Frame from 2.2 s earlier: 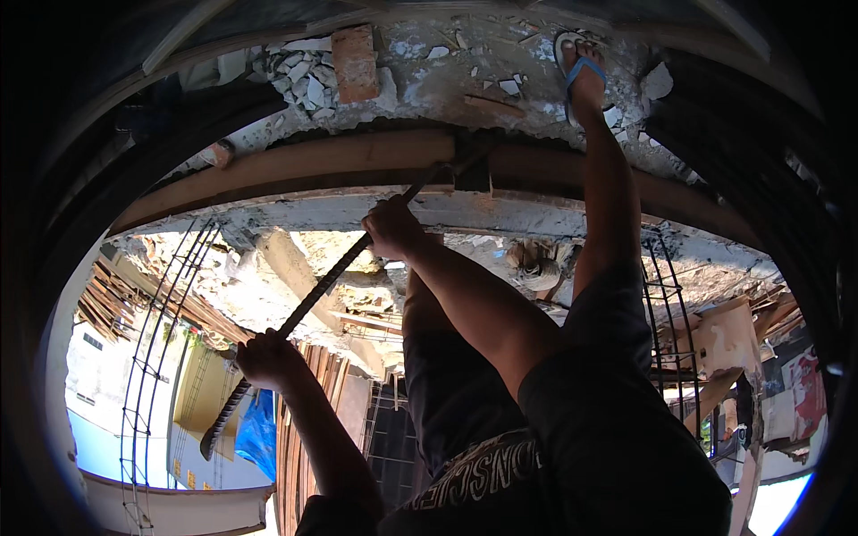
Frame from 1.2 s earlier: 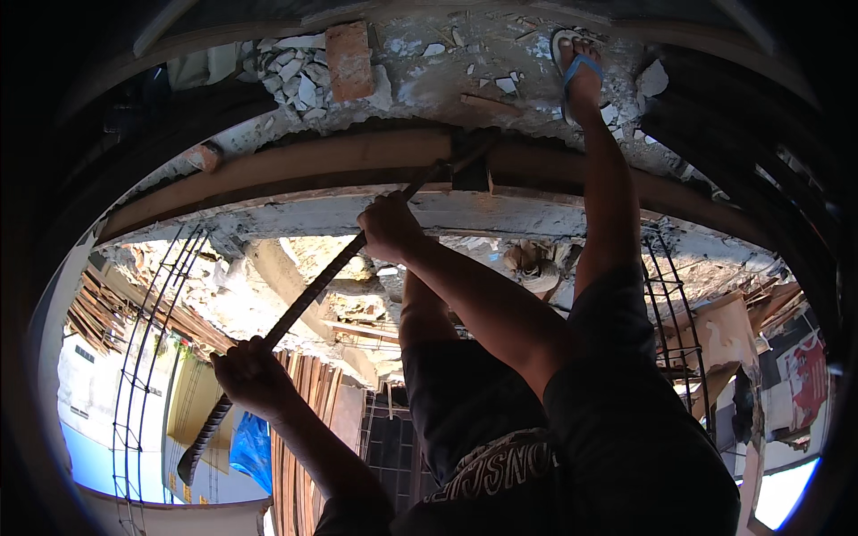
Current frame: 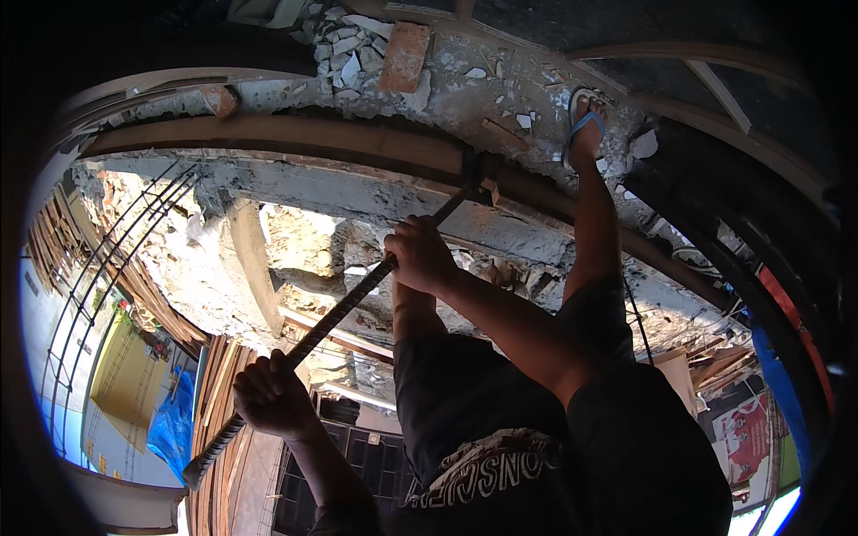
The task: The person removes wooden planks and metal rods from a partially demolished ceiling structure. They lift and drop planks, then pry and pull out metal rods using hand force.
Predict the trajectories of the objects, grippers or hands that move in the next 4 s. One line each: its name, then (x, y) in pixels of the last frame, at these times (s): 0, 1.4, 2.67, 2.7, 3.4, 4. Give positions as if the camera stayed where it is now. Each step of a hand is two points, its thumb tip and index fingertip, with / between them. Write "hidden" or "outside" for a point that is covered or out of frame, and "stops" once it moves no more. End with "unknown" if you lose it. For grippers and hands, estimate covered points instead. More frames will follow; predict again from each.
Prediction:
ribbed metal crowbar: (335, 315) outside (473, 9) stops
long cement-stained wooden plank: (422, 158) (422, 158) (391, 137) (386, 135) (344, 136) (225, 230)
left hand: (235, 377)/(258, 398) outside (488, 363)/(487, 364) (485, 361)/(486, 361) (471, 366)/(473, 363) (419, 328)/(422, 325)
right hand: (399, 259)/(396, 253) (543, 164)/(551, 134) (391, 162)/(394, 127) (392, 162)/(396, 126) (360, 173)/(362, 133) (247, 286)/(238, 220)

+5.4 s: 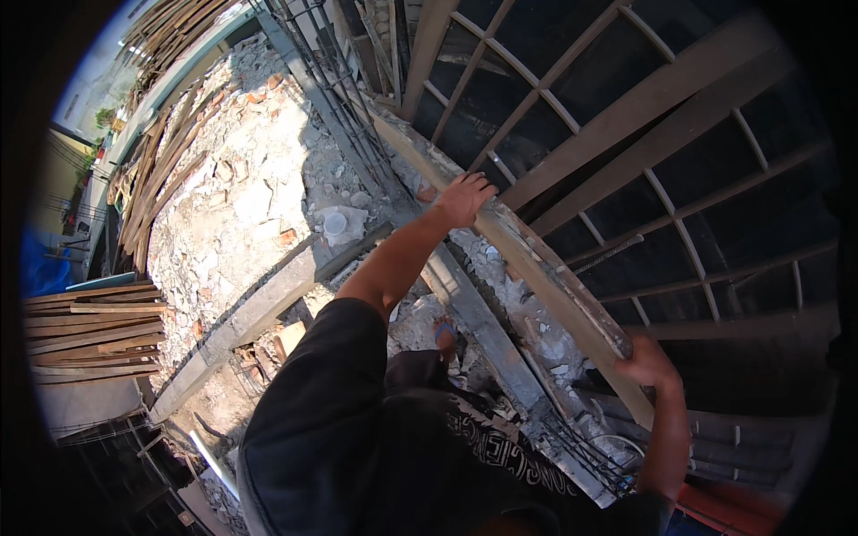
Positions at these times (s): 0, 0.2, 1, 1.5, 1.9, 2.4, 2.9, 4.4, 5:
long cement-stained wooden plank: (543, 272) (570, 314) (588, 348) (595, 367) (638, 425) (580, 394) (574, 289) (563, 494) (536, 473)
left hand: (474, 208)/(498, 184) (493, 228)/(517, 209) (418, 184)/(451, 178) (423, 167)/(446, 171) (447, 200)/(475, 202) (491, 276)/(517, 274) (501, 287)/(509, 269) (506, 400)/(530, 387) (498, 317)/(483, 304)
right hand: (618, 364)/(618, 341) (643, 400)/(643, 369) (624, 427)/(629, 402) (643, 458)/(652, 432) (672, 526)/(685, 504) (667, 522)/(720, 492) (567, 395)/(590, 389) (534, 475)/(591, 467) (513, 448)/(521, 446)

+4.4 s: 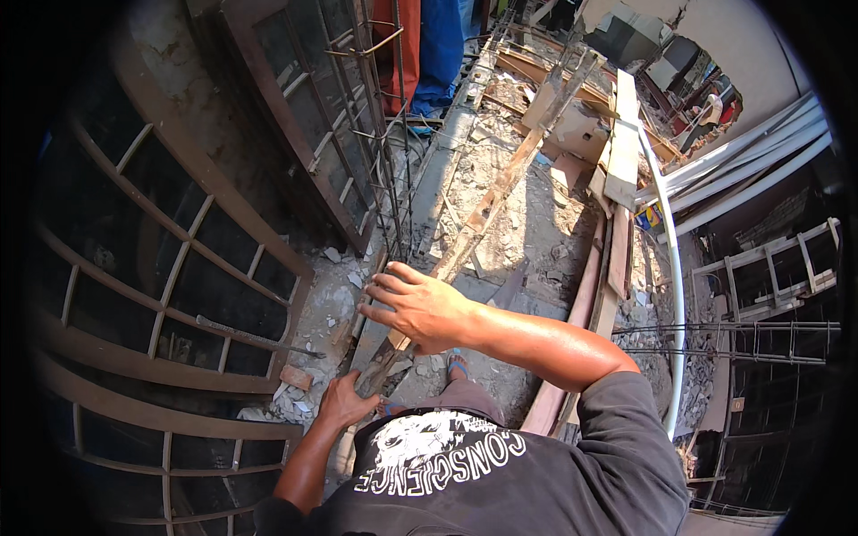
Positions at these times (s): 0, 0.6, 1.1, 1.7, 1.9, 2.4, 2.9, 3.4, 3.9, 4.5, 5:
long cement-stained wooden plank: (402, 335) (422, 317) (420, 291) (458, 288) (503, 272) (585, 215) (606, 187) (616, 193) (629, 181) (620, 141) (613, 123)
left hand: (377, 398)/(357, 374) (332, 419)/(336, 427) (357, 433)/(342, 415) (392, 423)/(383, 410) (440, 397)/(428, 381) (526, 322)/(516, 305) (568, 264)/(558, 247) (594, 244)/(575, 234) (612, 229)/(592, 222) (598, 176)/(585, 171) (592, 149)/(581, 145)
right hand: (418, 339)/(371, 301) (413, 358)/(408, 349) (425, 312)/(420, 306) (475, 294)/(471, 290) (534, 265)/(528, 260) (614, 206)/(605, 198) (628, 178)/(624, 179) (629, 184)/(626, 185) (640, 176)/(632, 173) (629, 137)/(625, 135) (622, 115)/(619, 115)

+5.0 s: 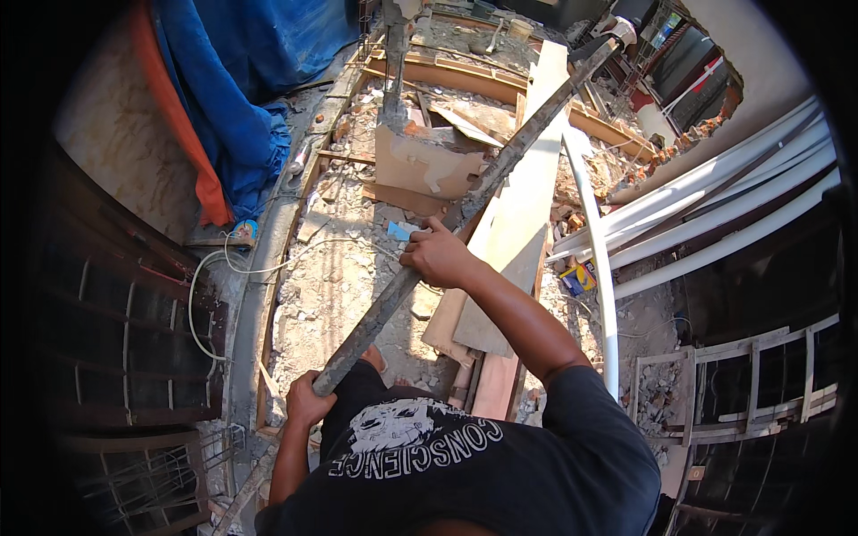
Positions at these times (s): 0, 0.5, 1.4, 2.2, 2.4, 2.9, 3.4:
long cement-stained wooden plank: (399, 289) (393, 222) (389, 172) (422, 176) (438, 174) (456, 176) (450, 182)
left hand: (331, 396)/(321, 379) (321, 327)/(314, 314) (338, 228)/(335, 224) (401, 160)/(391, 166) (430, 147)/(423, 155) (443, 146)/(442, 153) (430, 157)/(428, 166)
right hand: (421, 263)/(416, 264) (406, 202)/(405, 205) (429, 224)/(425, 237) (441, 200)/(422, 203) (470, 185)/(455, 193) (489, 182)/(481, 191) (479, 189)/(471, 198)

